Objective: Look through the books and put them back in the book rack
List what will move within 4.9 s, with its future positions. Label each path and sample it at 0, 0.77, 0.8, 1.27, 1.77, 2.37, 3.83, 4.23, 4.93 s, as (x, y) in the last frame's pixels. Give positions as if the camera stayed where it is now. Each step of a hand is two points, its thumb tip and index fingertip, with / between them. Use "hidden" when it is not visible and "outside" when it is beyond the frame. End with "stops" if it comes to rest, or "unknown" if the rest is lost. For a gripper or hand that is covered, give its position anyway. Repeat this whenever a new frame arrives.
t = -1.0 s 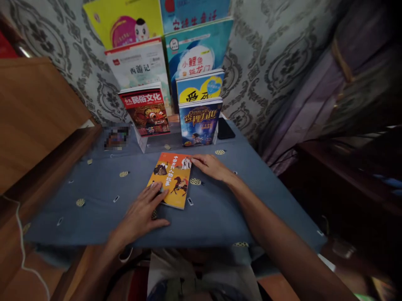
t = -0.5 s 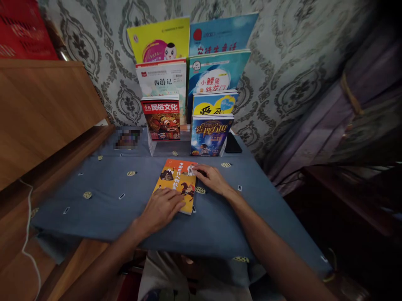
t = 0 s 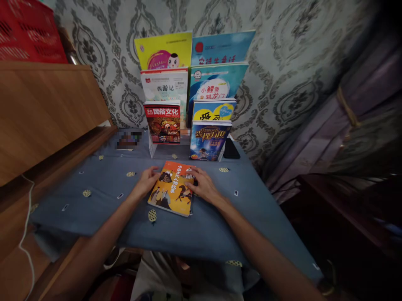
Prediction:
orange book with horse and figures: (173, 187) (176, 178) (176, 177) (171, 176) (165, 197) (162, 199) (162, 136) (164, 139) (166, 139)
left hand: (161, 174)/(160, 168) (163, 166)/(162, 159) (162, 165)/(161, 157) (152, 172)/(158, 162) unknown
right hand: (186, 183)/(184, 174) (188, 169)/(186, 166) (189, 168)/(186, 164) (184, 185)/(182, 181) (187, 207)/(179, 195) (186, 201)/(176, 186) (174, 138)/(173, 134) (180, 140)/(180, 133) (181, 137)/(179, 132)

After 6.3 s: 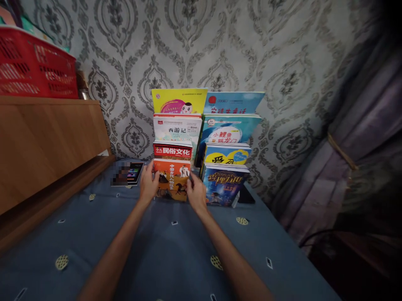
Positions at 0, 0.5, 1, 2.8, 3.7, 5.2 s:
black book with colorful pictures: (127, 174) (127, 174) (127, 174) hidden (113, 239) (145, 252)
right hand: (189, 180)/(186, 171) (189, 184)/(190, 173) (214, 206)/(210, 198) (214, 209)/(208, 209) (213, 210)/(208, 211) (208, 215)/(202, 214)

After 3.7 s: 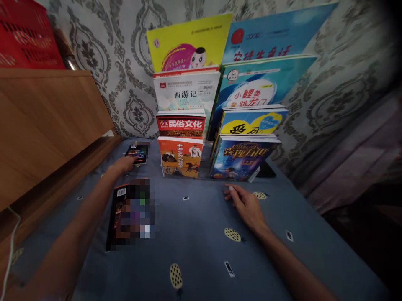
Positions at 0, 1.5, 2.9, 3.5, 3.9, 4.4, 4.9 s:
black book with colorful pictures: (129, 212) (160, 223) (202, 235) (201, 227) (201, 226) (203, 227) (204, 229)
left hand: (132, 166)/(137, 159) (167, 201)/(167, 193) (225, 205)/(217, 206) (252, 246)/(238, 211) (258, 251)/(247, 235) (259, 244)/(247, 243) (247, 231)/(246, 223)
right hand: (228, 187)/(221, 187) (221, 191)/(214, 190) (248, 200)/(247, 211) (249, 203)/(254, 219) (250, 202)/(256, 219) (258, 199)/(247, 204) (252, 208)/(254, 223)

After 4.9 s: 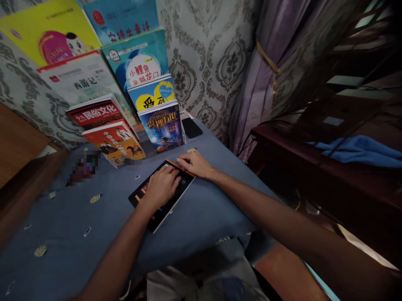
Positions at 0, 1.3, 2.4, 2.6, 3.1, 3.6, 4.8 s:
black book with colorful pictures: (162, 193) (160, 188) (166, 180) (167, 179) (162, 183) (161, 184) (162, 181)
left hand: (179, 177)/(180, 173) (155, 167)/(153, 168) (151, 167)/(152, 168) (151, 167)/(152, 168) (151, 167)/(153, 167) (151, 166)/(154, 165) (163, 170)/(173, 164)
right hand: (177, 159)/(182, 169) (177, 168)/(173, 168) (160, 214)/(152, 214) (163, 214)/(155, 214) (183, 196)/(176, 195) (173, 177)/(169, 175) (177, 167)/(169, 147)

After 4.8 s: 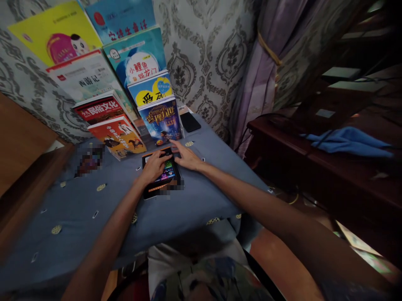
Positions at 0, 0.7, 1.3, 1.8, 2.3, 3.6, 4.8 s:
left hand: (163, 162)/(172, 156) (166, 192)/(183, 185) (139, 207)/(151, 195) (139, 208)/(151, 197) (138, 189)/(148, 179) (144, 163)/(148, 158) (179, 196)/(174, 179)
right hand: (175, 159)/(168, 140) (173, 159)/(166, 148) (171, 162)/(164, 155) (161, 215)/(152, 193) (174, 204)/(164, 189) (163, 158)/(159, 153) (165, 161)/(163, 153)

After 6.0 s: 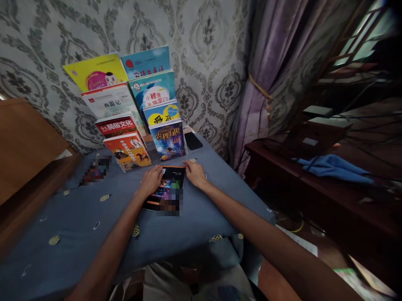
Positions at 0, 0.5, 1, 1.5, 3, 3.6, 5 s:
black book with colorful pictures: (166, 189) (166, 189) (166, 190) (166, 190) (165, 188) (164, 190) (152, 187)
left hand: (161, 173)/(164, 169) (173, 173)/(172, 168) (171, 171)/(173, 167) (173, 171)/(179, 166) (173, 172)/(180, 167) (173, 211)/(188, 204) (164, 192)/(175, 187)
right hand: (187, 167)/(180, 162) (185, 168)/(176, 160) (183, 165)/(176, 158) (184, 166)/(177, 157) (184, 209)/(176, 195) (185, 207)/(178, 185) (177, 187)/(170, 185)

